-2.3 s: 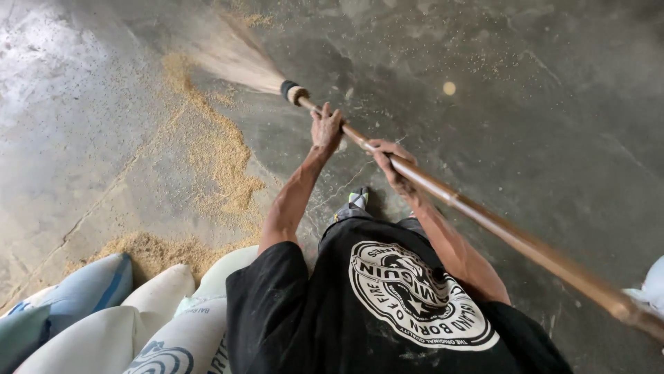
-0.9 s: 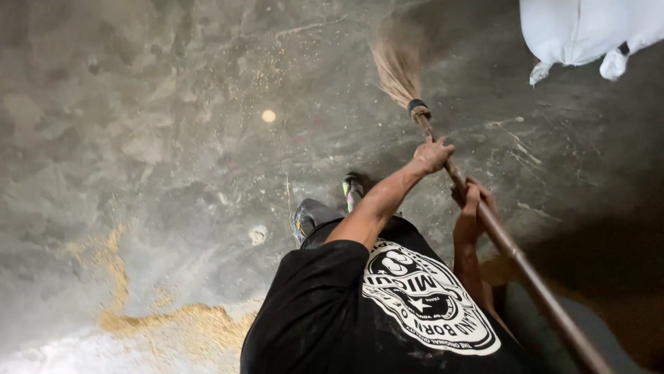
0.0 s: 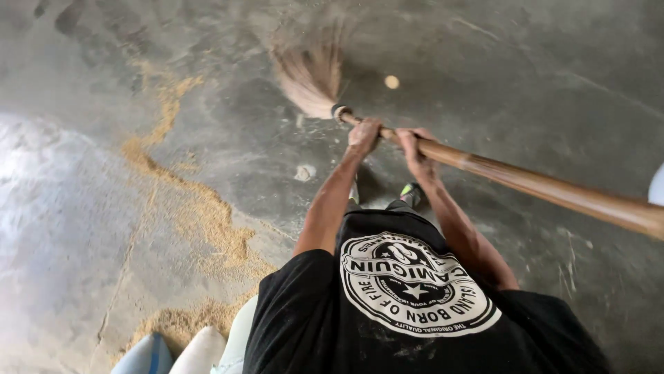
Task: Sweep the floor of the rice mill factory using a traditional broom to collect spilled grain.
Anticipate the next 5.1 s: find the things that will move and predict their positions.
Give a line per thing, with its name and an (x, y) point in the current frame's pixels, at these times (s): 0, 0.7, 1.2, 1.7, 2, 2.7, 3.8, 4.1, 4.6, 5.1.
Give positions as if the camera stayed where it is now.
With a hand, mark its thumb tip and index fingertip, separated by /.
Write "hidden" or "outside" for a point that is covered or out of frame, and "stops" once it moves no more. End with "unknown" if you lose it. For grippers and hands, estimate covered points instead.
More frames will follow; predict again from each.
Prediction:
stick broom with bamboo handle: (390, 136) (259, 153) (382, 113) (518, 193) (538, 228) (451, 104) (265, 14) (384, 5) (505, 97) (506, 158)
left hand: (377, 131)/(380, 127) (245, 149)/(240, 147) (364, 93)/(365, 84) (512, 179)/(516, 176) (531, 222)/(540, 222) (444, 108)/(451, 102) (269, 22)/(265, 10) (382, 6)/outside (505, 95)/(513, 91) (500, 162)/(503, 167)
right hand: (404, 134)/(400, 134) (258, 152)/(256, 152) (398, 122)/(395, 113) (537, 213)/(537, 207) (563, 241)/(558, 238) (465, 102)/(465, 97) (262, 6)/(259, 4) outside (516, 97)/(517, 94) (531, 153)/(526, 155)

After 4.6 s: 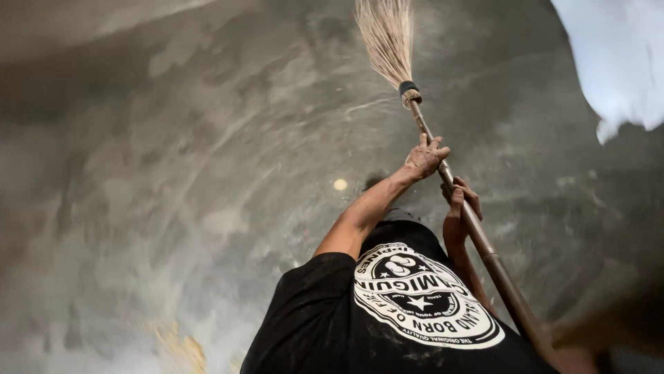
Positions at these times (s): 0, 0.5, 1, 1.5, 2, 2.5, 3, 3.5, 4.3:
stick broom with bamboo handle: (446, 176) (485, 207) (454, 149) (315, 158) (198, 239) (232, 174) (358, 107) (441, 126) (278, 119)
left hand: (441, 161)/(445, 154) (482, 203)/(487, 203) (450, 153)/(453, 145) (315, 158)/(312, 151) (202, 235)/(194, 235) (241, 164)/(236, 162) (363, 102)/(366, 91) (438, 115)/(444, 112) (277, 122)/(275, 116)
right hand: (459, 191)/(457, 185) (504, 208)/(501, 206) (462, 147)/(461, 144) (318, 157)/(314, 153) (195, 240)/(188, 241) (218, 186)/(216, 184) (355, 110)/(356, 105) (457, 137)/(460, 135) (269, 108)/(266, 108)

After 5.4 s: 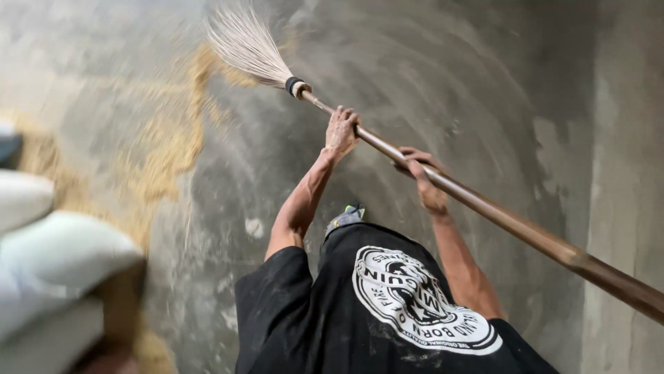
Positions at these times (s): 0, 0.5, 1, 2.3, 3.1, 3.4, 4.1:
stick broom with bamboo handle: (382, 146) (355, 164) (350, 175) (326, 65) (323, 52) (297, 136) (224, 138)
left hand: (358, 136)/(358, 124) (330, 171)/(324, 173) (335, 196)/(332, 203) (316, 80)/(314, 76) (298, 77)/(294, 74) (286, 160)/(284, 165) (234, 155)/(236, 163)
right hand: (415, 163)/(408, 159) (403, 148)/(396, 150) (364, 149)/(358, 151) (326, 41)/(341, 44) (360, 0)/(369, 11) (295, 97)/(301, 105) (194, 120)/(203, 121)

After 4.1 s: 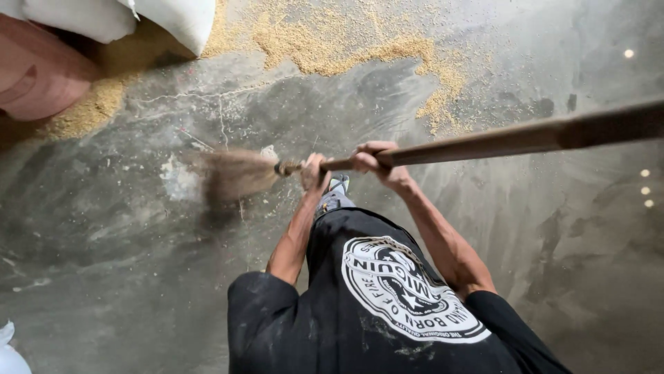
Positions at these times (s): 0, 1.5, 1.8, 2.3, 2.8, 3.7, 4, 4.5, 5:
stick broom with bamboo handle: (347, 164) (458, 64) (432, 60) (373, 87) (372, 36) outside outside outside outside
left hand: (331, 161)/(324, 165) (434, 54)/(428, 49) (399, 61)/(388, 63) (339, 113)/(337, 117) (348, 56)/(344, 59) outside outside outside (338, 23)/(336, 24)
right hand: (356, 156)/(358, 163) (515, 65)/(501, 80) (497, 37)/(490, 55) (389, 51)/(401, 60) outside/(403, 2) outside outside outside outside

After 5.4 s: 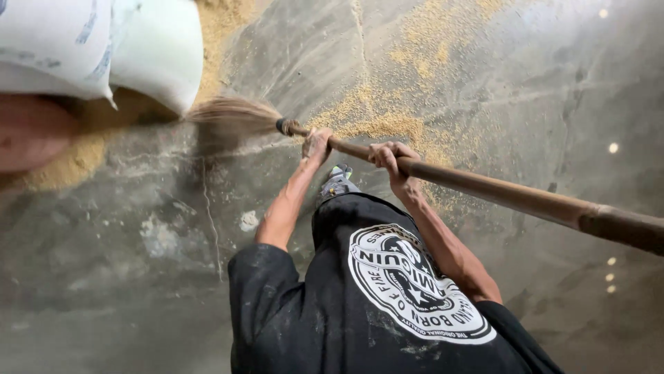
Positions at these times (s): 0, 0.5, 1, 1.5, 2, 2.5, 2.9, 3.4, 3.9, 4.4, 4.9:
stick broom with bamboo handle: (357, 152) (380, 97) (427, 109) (355, 112) (339, 122) (419, 175) (413, 190) (336, 155) (301, 162) (268, 234) (246, 227)
left hand: (333, 136)/(331, 139) (374, 64)/(376, 59) (409, 80)/(406, 78) (322, 75)/(324, 77) (301, 79)/(299, 73) (389, 128)/(378, 124) (395, 156)/(392, 150) (313, 127)/(318, 123) (283, 130)/(280, 125) (278, 198)/(270, 188) (279, 185)/(276, 178)
right hand: (379, 151)/(385, 164) (390, 120)/(388, 126) (466, 139)/(456, 143) (400, 130)/(394, 133) (400, 169)/(397, 172) (513, 273)/(504, 266) (460, 230)/(453, 231) (364, 173)/(359, 181) (338, 201)/(330, 206) (281, 373)/(282, 371) (185, 332)/(198, 324)

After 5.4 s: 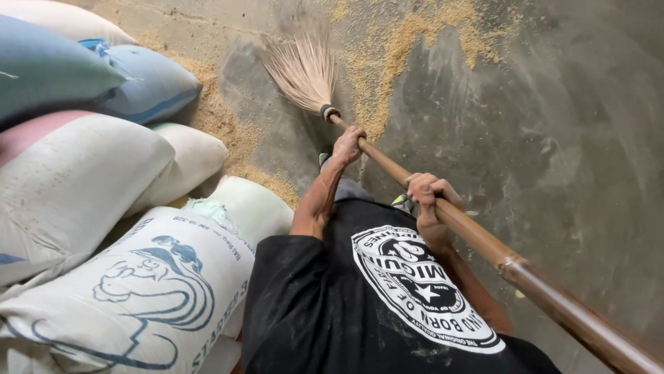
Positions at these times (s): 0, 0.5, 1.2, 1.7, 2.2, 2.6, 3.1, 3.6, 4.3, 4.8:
stick broom with bamboo handle: (388, 164) (358, 146) (439, 143) (418, 113) (348, 133) (364, 130) (406, 93) (320, 52) (270, 16) outside
left hand: (367, 143)/(365, 137) (327, 161)/(324, 152) (415, 150)/(406, 141) (394, 109)/(392, 98) (336, 143)/(331, 137) (334, 141)/(330, 134) (384, 83)/(376, 80) (323, 71)/(323, 60) (282, 54)/(275, 43) (320, 6)/outside
right hand: (423, 188)/(428, 195) (460, 100)/(452, 129) (624, 117)/(596, 145) (476, 102)/(477, 109) (358, 105)/(365, 117) (419, 87)/(422, 102) (519, 80)/(513, 91) (318, 14)/(324, 28) outside unknown

